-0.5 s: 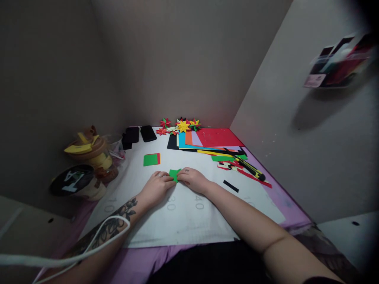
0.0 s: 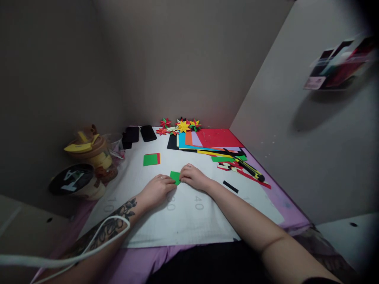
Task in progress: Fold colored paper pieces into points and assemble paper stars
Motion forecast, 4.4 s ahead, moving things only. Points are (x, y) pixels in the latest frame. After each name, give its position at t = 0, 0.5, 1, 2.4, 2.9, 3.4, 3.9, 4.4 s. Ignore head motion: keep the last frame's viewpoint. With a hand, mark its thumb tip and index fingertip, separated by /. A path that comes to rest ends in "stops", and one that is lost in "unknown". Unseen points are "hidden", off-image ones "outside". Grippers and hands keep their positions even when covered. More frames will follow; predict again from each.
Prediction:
right hand: (180, 179)/(179, 181) (178, 175)/(179, 177) (178, 175)/(179, 176) (182, 183)/(176, 185) (180, 183)/(173, 184) stops

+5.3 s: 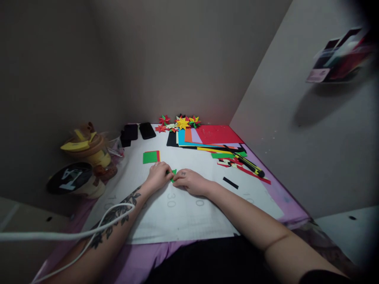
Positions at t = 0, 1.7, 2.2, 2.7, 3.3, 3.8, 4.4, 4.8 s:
folded green paper piece: (174, 175) (173, 178) (173, 176) (170, 164) (175, 170) (172, 171) stops
left hand: (172, 174)/(171, 175) (171, 175)/(173, 174) (169, 177)/(170, 177) (169, 167)/(163, 166) (171, 171)/(171, 172) (170, 171)/(169, 170) (173, 173)/(170, 167) (173, 171)/(172, 165)

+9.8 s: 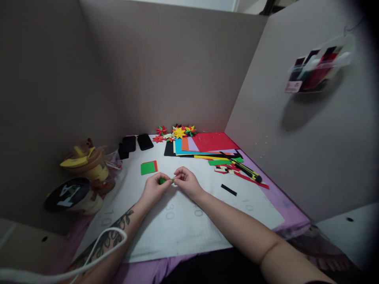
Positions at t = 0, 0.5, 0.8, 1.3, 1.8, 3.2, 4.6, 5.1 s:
left hand: (172, 181)/(170, 182) (172, 180)/(169, 181) (168, 177)/(166, 178) (171, 183)/(170, 179) (172, 185)/(170, 179) (172, 185)/(166, 173) stops
right hand: (174, 181)/(176, 175) (175, 179)/(182, 171) (180, 174)/(185, 168) (176, 179)/(174, 179) (175, 181)/(173, 181) (176, 182)/(179, 173) stops

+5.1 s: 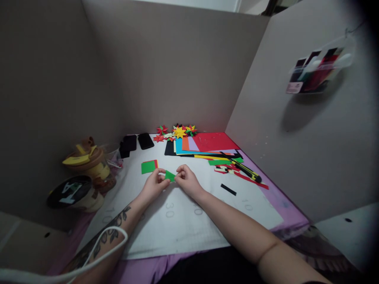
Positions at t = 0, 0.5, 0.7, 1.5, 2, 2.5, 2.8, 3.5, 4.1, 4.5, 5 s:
folded green paper piece: (169, 177) (170, 185) (172, 184) (173, 176) (174, 173) (175, 173) (171, 180) (168, 177) (171, 176) (171, 175) (174, 179)
left hand: (170, 180)/(166, 174) (169, 179)/(167, 177) (171, 182)/(171, 182) (171, 181)/(171, 177) (170, 179)/(169, 180) (173, 181)/(169, 173) (172, 180)/(170, 172) (169, 179)/(164, 172) (168, 177)/(164, 172) (170, 178)/(171, 178) (171, 181)/(174, 178)
right hand: (177, 178)/(178, 173) (176, 182)/(176, 176) (176, 180)/(178, 175) (176, 178)/(174, 176) (175, 176)/(175, 176) (178, 174)/(183, 170) (174, 180)/(177, 175) (174, 178)/(178, 173) (175, 179)/(170, 174) (177, 177)/(172, 172) (180, 176)/(174, 174)

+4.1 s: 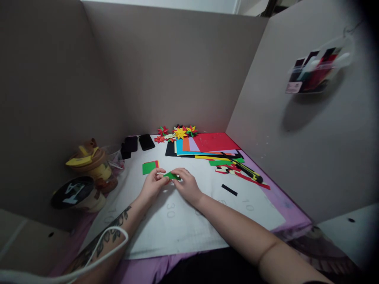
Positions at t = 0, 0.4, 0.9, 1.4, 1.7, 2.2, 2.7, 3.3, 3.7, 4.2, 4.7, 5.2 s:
folded green paper piece: (172, 177) (171, 176) (175, 179) (176, 179) (173, 176) (174, 178) (174, 180) (174, 182) stops
left hand: (169, 177)/(164, 173) (170, 178)/(172, 179) (172, 182)/(174, 179) (171, 179)/(172, 187) (168, 177)/(169, 184) (170, 177)/(174, 183) (172, 180)/(174, 178) (172, 181)/(171, 181) (173, 183)/(172, 184) (173, 185)/(173, 187) (172, 181)/(171, 184) (172, 181)/(172, 183)
right hand: (175, 180)/(170, 175) (177, 177)/(173, 173) (180, 177)/(174, 175) (178, 175)/(180, 181) (178, 173)/(177, 175) (176, 174)/(176, 173) (177, 176)/(177, 177) (176, 179)/(175, 181) (176, 180)/(175, 184) (176, 184)/(175, 186) (175, 183)/(174, 184) (177, 181)/(177, 181)

